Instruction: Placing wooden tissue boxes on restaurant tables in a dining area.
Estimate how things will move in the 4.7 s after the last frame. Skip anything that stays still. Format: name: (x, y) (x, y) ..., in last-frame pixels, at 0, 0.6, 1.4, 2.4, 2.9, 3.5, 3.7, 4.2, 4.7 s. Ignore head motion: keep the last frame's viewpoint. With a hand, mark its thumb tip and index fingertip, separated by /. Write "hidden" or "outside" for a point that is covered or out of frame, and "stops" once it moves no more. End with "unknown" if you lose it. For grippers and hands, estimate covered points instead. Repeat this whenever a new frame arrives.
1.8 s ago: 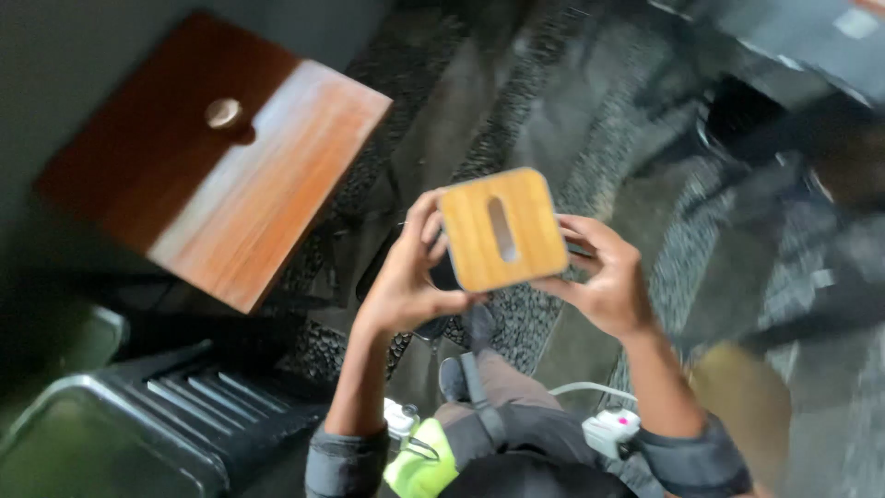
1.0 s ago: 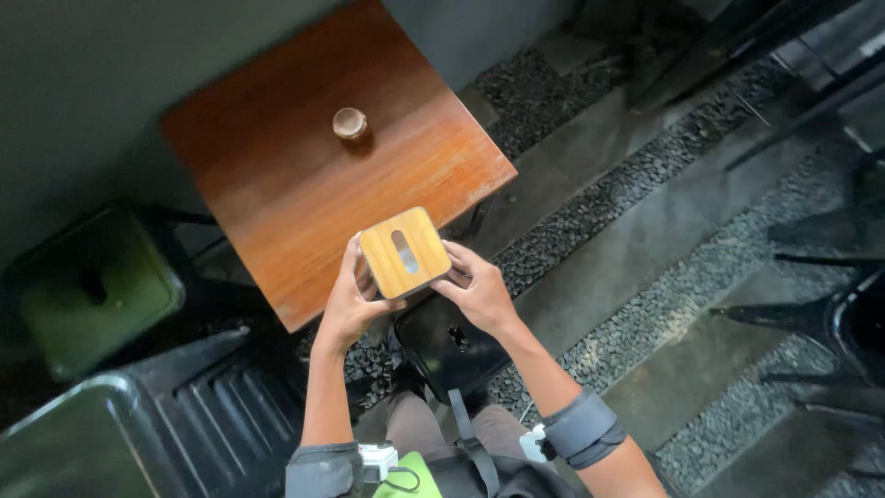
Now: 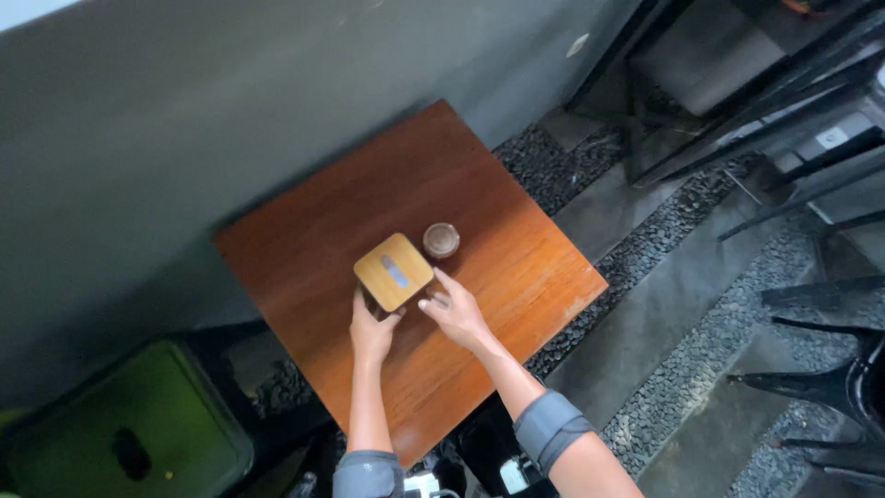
square tissue box with wooden lid: (394, 273) (361, 363) (361, 363) (361, 363) (361, 363) hidden hidden hidden hidden
left hand: (402, 308)/(362, 275) (425, 339)/(400, 304) (634, 429)/(638, 375) (726, 497)/(737, 438) outside/(798, 460) outside/(742, 461) outside/(744, 497) outside outside
right hand: (425, 300)/(439, 267) (662, 412)/(672, 379) outside outside outside outside outside outside outside

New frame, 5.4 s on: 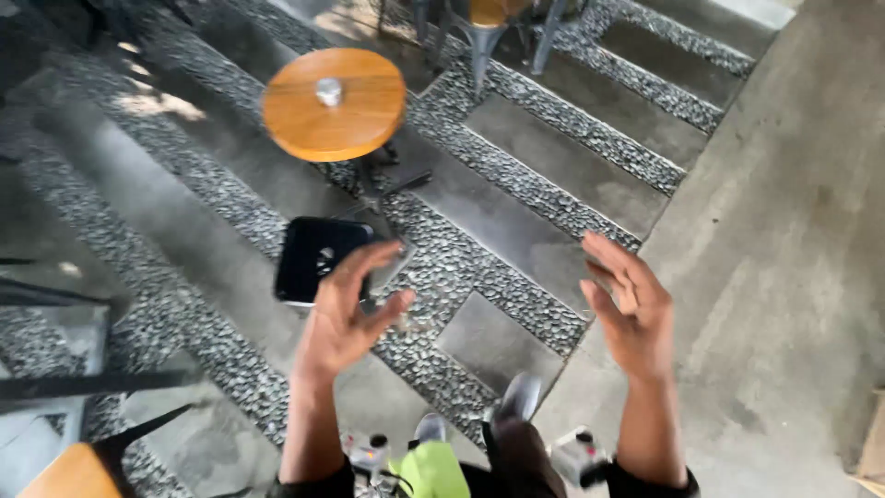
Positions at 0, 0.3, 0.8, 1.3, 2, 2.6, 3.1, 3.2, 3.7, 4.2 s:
left hand: (412, 294)/(395, 243) (473, 217)/(456, 183) (553, 75)/(544, 52) outside outside outside outside outside outside outside
right hand: (591, 289)/(605, 245) (657, 196)/(674, 157) (711, 82)/(730, 52) (772, 6)/outside outside outside outside outside outside outside

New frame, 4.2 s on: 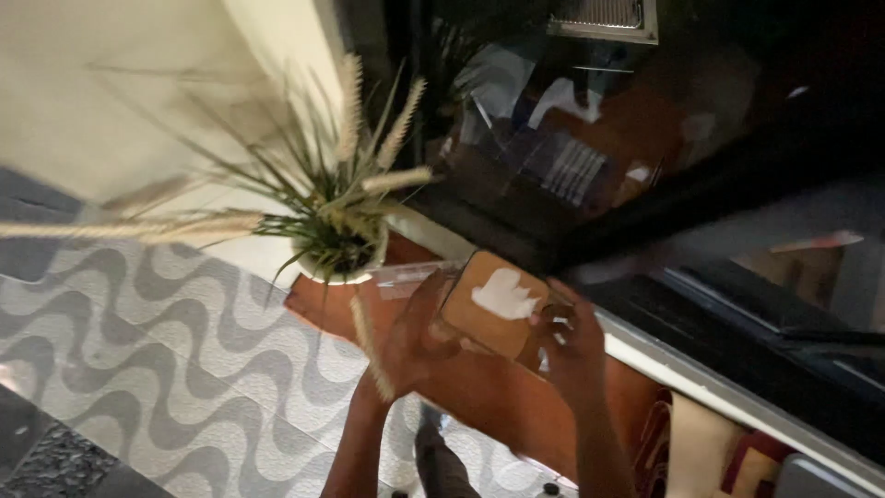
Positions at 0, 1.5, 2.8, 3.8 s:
square tissue box with wooden lid and protruding tissue: (498, 303) (510, 278) (515, 294) outside
left hand: (460, 344)/(439, 273) (491, 318)/(466, 248) (491, 328)/(478, 249) outside
right hand: (537, 319)/(555, 288) (490, 320)/(509, 279) (501, 330)/(558, 261) outside/(381, 494)

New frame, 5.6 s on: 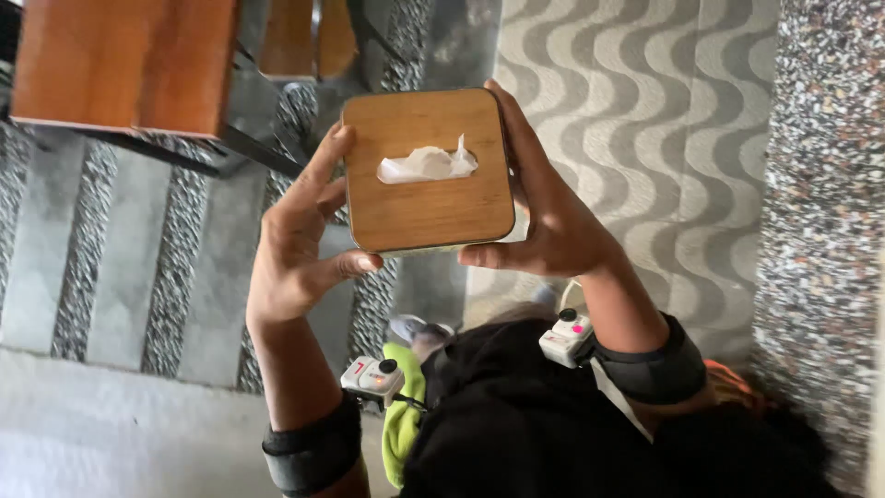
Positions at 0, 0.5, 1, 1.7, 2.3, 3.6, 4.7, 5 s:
square tissue box with wooden lid and protruding tissue: (429, 170) (275, 179) (91, 172) outside outside outside outside outside
left hand: (381, 274)/(345, 134) (245, 268)/(190, 146) (95, 251)/(32, 169) outside outside outside outside outside
right hand: (462, 259)/(506, 98) (307, 243)/(313, 98) (131, 223)/(84, 84) outside outside outside outside outside

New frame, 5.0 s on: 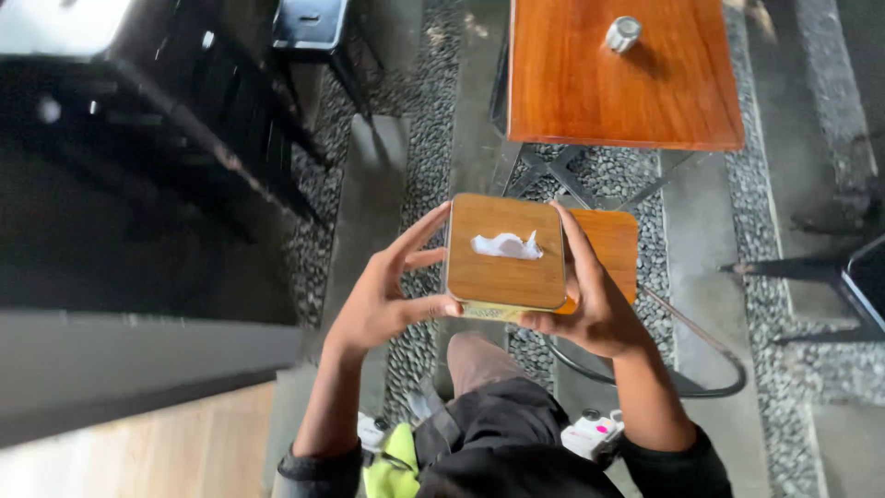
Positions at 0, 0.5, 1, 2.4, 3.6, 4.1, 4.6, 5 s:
square tissue box with wooden lid and protruding tissue: (506, 253) (659, 160) (811, 17) outside outside outside outside outside
left hand: (464, 316)/(448, 204) (497, 282)/(482, 189) (613, 186)/(618, 79) outside outside outside outside outside
right hand: (522, 322)/(552, 206) (548, 290)/(570, 190) (667, 208)/(709, 109) (429, 5)/outside outside outside outside outside

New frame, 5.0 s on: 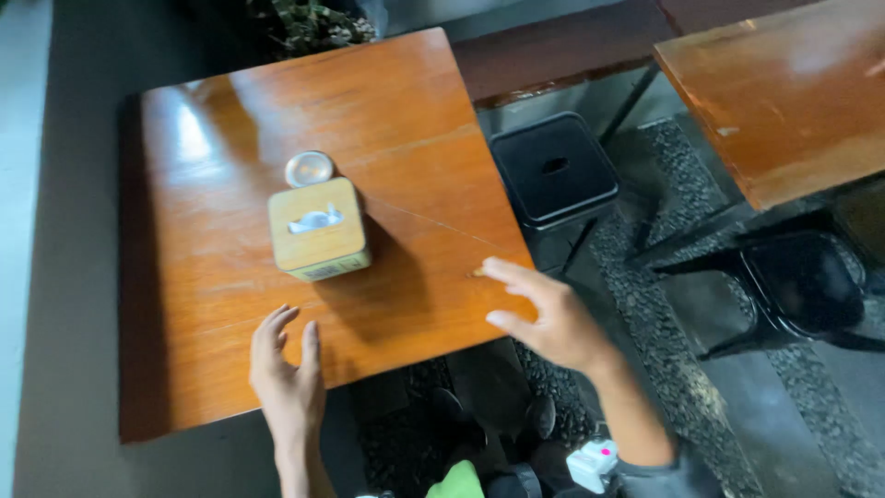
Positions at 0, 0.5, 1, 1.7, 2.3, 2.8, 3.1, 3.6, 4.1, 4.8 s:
left hand: (311, 325)/(290, 309) (390, 333)/(386, 320) (663, 318)/(666, 306) (833, 302)/(842, 293) (870, 259)/(875, 249) outside outside outside outside outside
right hand: (493, 316)/(488, 266) (731, 386)/(748, 331) outside outside outside outside outside outside outside outside

